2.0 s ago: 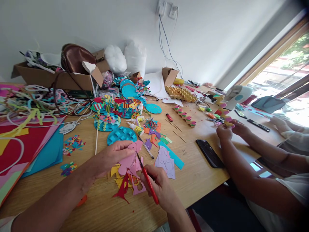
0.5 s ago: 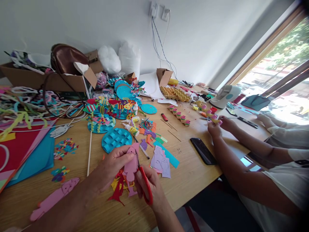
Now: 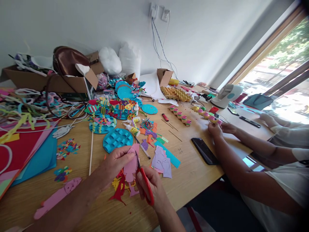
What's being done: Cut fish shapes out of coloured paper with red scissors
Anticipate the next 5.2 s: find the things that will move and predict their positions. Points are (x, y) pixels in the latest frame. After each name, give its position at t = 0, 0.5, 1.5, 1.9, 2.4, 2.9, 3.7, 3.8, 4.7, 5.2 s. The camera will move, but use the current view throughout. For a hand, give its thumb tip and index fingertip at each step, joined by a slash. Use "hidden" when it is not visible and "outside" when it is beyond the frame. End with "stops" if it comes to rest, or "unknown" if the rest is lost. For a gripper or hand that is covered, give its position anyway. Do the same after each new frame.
red scissors: (144, 178) (144, 178) (143, 179) (143, 179) (143, 180) (144, 182) (146, 186) (146, 186) (145, 191) (145, 196)
pink paper fish: (131, 166) (131, 168) (128, 169) (126, 169) (126, 171) (124, 173) (121, 177) (120, 177) (116, 181) (109, 185)
left hand: (139, 153)/(135, 159) (141, 156)/(137, 163) (139, 155)/(137, 161) (139, 156)/(137, 161) (140, 158)/(134, 164) (138, 161)/(132, 167) (136, 166)/(132, 173) (136, 167)/(132, 174) (133, 174)/(132, 182) (127, 178)/(118, 185)
right hand: (137, 169)/(140, 187) (138, 170)/(142, 187) (133, 171)/(141, 189) (133, 173)/(143, 189) (134, 174)/(142, 189) (134, 177)/(143, 191) (136, 181)/(144, 198) (136, 181)/(145, 198) (134, 187)/(145, 200) (133, 194)/(148, 202)

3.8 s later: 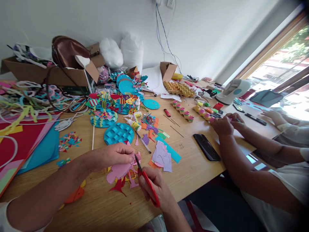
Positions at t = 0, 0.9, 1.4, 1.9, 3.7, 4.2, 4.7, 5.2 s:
red scissors: (146, 179) (145, 184) (144, 189) (144, 184) (132, 170) (158, 172) (180, 165) (176, 151)
pink paper fish: (120, 169) (116, 173) (109, 177) (109, 174) (60, 171) (59, 187) stops
left hand: (136, 160)/(132, 167) (133, 167)/(132, 175) (127, 170)/(118, 177) (128, 167)/(115, 169) (74, 160)/(64, 164) (76, 175)/(77, 174) (129, 186)/(134, 180) (154, 164)/(154, 152)
right hand: (136, 174)/(144, 190) (134, 180)/(145, 192) (133, 186)/(148, 194) (133, 182)/(146, 193) (123, 173)/(126, 173) (153, 173)/(157, 177) (176, 166)/(176, 166) (173, 156)/(172, 155)

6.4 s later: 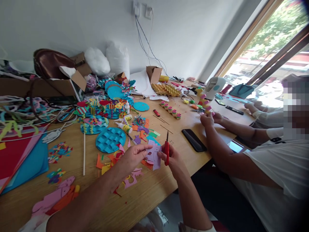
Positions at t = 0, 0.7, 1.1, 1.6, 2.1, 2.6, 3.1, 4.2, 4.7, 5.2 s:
red scissors: (167, 148) (136, 131) (140, 134) (138, 134) (146, 132) (141, 137) (140, 131) (125, 160) stops
purple paper with fish outline: (154, 155) (122, 139) (130, 142) (128, 143) (140, 145) (123, 136) (114, 140) (106, 139) (108, 140) (109, 141)
left hand: (150, 153)/(155, 147) (67, 113)/(71, 120) (33, 102)/(44, 116) (19, 108)/(37, 125) (44, 116)/(61, 131) (129, 139)/(128, 132) (123, 134)/(120, 132) (116, 133)/(112, 140) stops
right hand: (158, 152)/(161, 151) (126, 137)/(131, 134) (132, 140)/(134, 137) (130, 141)/(133, 138) (141, 136)/(141, 134) (128, 140)/(134, 140) (125, 134)/(132, 131) (114, 152)/(122, 168) (117, 153)/(121, 168) (118, 152)/(123, 170)

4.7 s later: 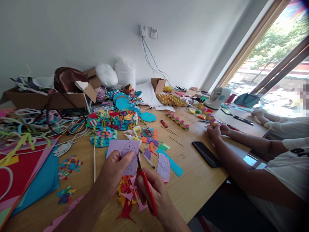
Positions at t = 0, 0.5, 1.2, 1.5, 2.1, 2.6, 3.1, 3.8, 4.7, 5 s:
purple paper with fish outline: (124, 157) (125, 157) (126, 157) (126, 158) (129, 160) (129, 161) (130, 162) (130, 163) (130, 166) (129, 166)
left hand: (134, 151)/(130, 157) (135, 151)/(130, 156) (137, 154)/(133, 158) (137, 154)/(133, 158) (141, 156)/(136, 160) (141, 156)/(136, 160) (144, 158)/(140, 161) (144, 159)/(138, 163) (140, 158)/(138, 162) (141, 159)/(137, 163)
right hand: (138, 173)/(139, 190) (138, 173)/(141, 192) (137, 176)/(147, 195) (137, 174)/(145, 193) (140, 172)/(144, 192) (139, 173)/(145, 193) (138, 172)/(143, 189) (142, 172)/(145, 190) (138, 176)/(145, 192) (139, 175)/(146, 194)

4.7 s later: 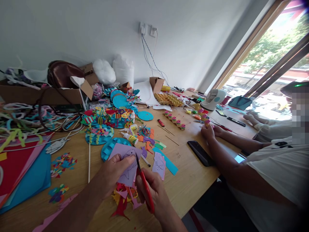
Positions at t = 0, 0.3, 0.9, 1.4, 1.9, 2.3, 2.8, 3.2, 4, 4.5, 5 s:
red scissors: (143, 182) (143, 182) (144, 183) (144, 182) (143, 182) (143, 183) (144, 184) (145, 184) (148, 186) (149, 187) (150, 191)
purple paper with fish outline: (126, 164) (125, 164) (126, 165) (126, 165) (126, 166) (125, 167) (125, 169) (123, 168) (122, 168) (120, 170) (117, 174)
left hand: (136, 156)/(134, 160) (137, 157)/(133, 161) (139, 159)/(136, 164) (137, 156)/(133, 163) (137, 157)/(134, 162) (137, 158)/(135, 163) (140, 161)/(135, 167) (140, 161)/(136, 167) (139, 163)/(136, 167) (138, 167)/(137, 169) (135, 173)/(133, 177)
right hand: (134, 174)/(140, 190) (135, 173)/(141, 192) (136, 174)/(142, 192) (134, 173)/(142, 191) (136, 173)/(140, 191) (136, 175)/(142, 193) (137, 175)/(144, 194) (136, 178)/(144, 196) (141, 180)/(145, 197) (141, 182)/(147, 199) (140, 191)/(154, 201)

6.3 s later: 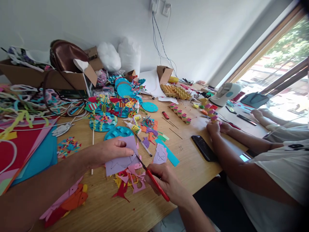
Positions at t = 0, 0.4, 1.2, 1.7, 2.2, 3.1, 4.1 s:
red scissors: (151, 177) (149, 178) (150, 178) (149, 179) (149, 180) (151, 180) (141, 169)
purple paper with fish outline: (121, 157) (125, 158) (129, 166) (130, 166) (127, 167) (124, 165) (127, 144)
left hand: (138, 155)/(134, 155) (140, 152)/(137, 151) (140, 153)/(136, 155) (141, 153)/(138, 154) (141, 156)/(137, 155) (140, 160)/(136, 155) (138, 145)/(136, 149)
right hand: (141, 175)/(154, 187) (143, 173)/(144, 189) (144, 171)/(139, 185) (142, 171)/(142, 187) (143, 172)/(144, 187) (141, 175)/(154, 190) (138, 158)/(133, 177)

